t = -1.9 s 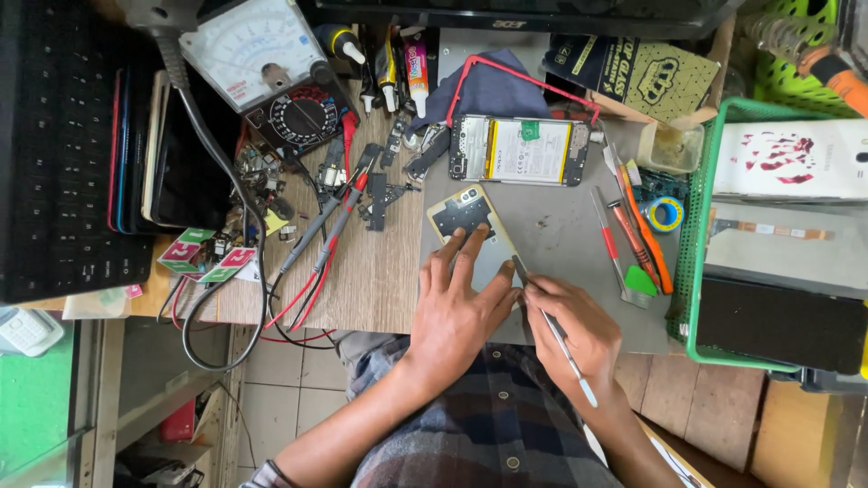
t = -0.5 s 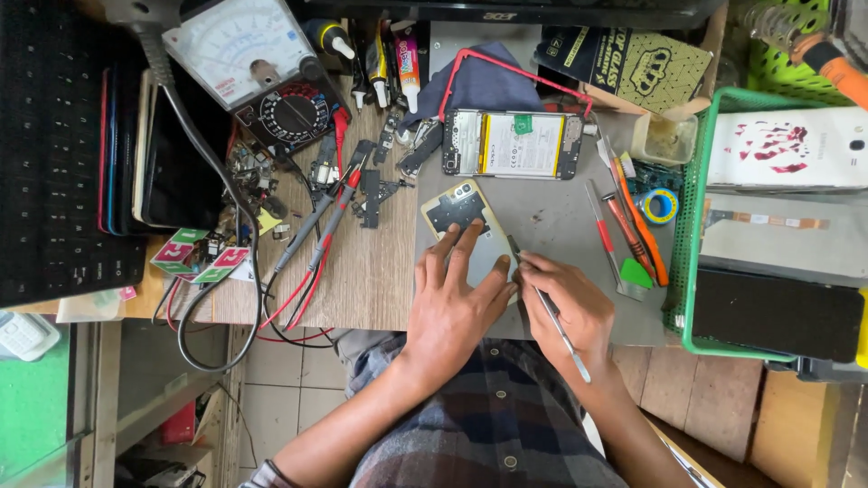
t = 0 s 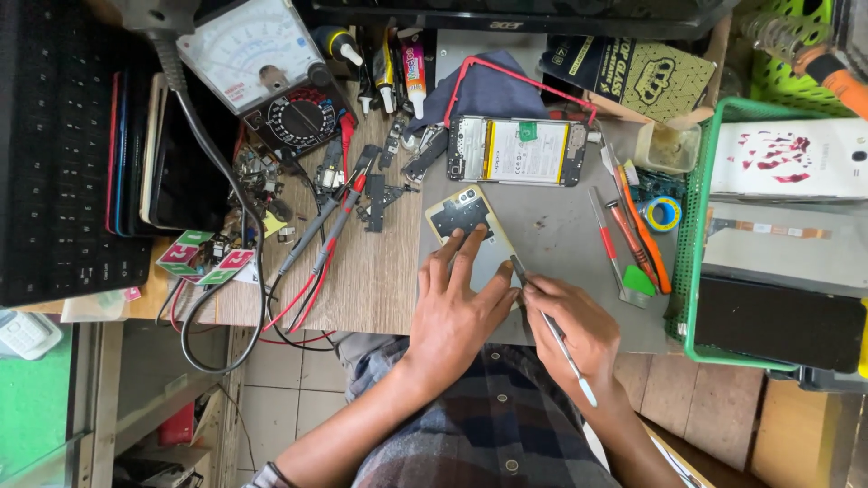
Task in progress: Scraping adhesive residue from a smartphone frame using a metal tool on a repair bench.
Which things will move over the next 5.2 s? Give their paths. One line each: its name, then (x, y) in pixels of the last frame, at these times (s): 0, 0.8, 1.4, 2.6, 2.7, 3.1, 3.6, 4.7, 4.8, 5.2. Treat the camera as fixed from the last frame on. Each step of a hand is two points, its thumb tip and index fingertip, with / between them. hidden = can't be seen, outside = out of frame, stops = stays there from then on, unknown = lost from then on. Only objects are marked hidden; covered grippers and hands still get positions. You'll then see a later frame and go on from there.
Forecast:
slim metal scalpel tool: (553, 331) (550, 317) (552, 324) (553, 319) (556, 325) (554, 319) (551, 315) (559, 331) (553, 320) (552, 311)
right hand: (522, 290)/(519, 291) (524, 276)/(518, 277) (522, 283)/(519, 285) (519, 273)/(516, 279) (517, 279)/(516, 280) (525, 275)/(521, 274) (522, 276)/(519, 278) (529, 288)/(524, 288) (524, 278)/(521, 278) (523, 271)/(519, 267)

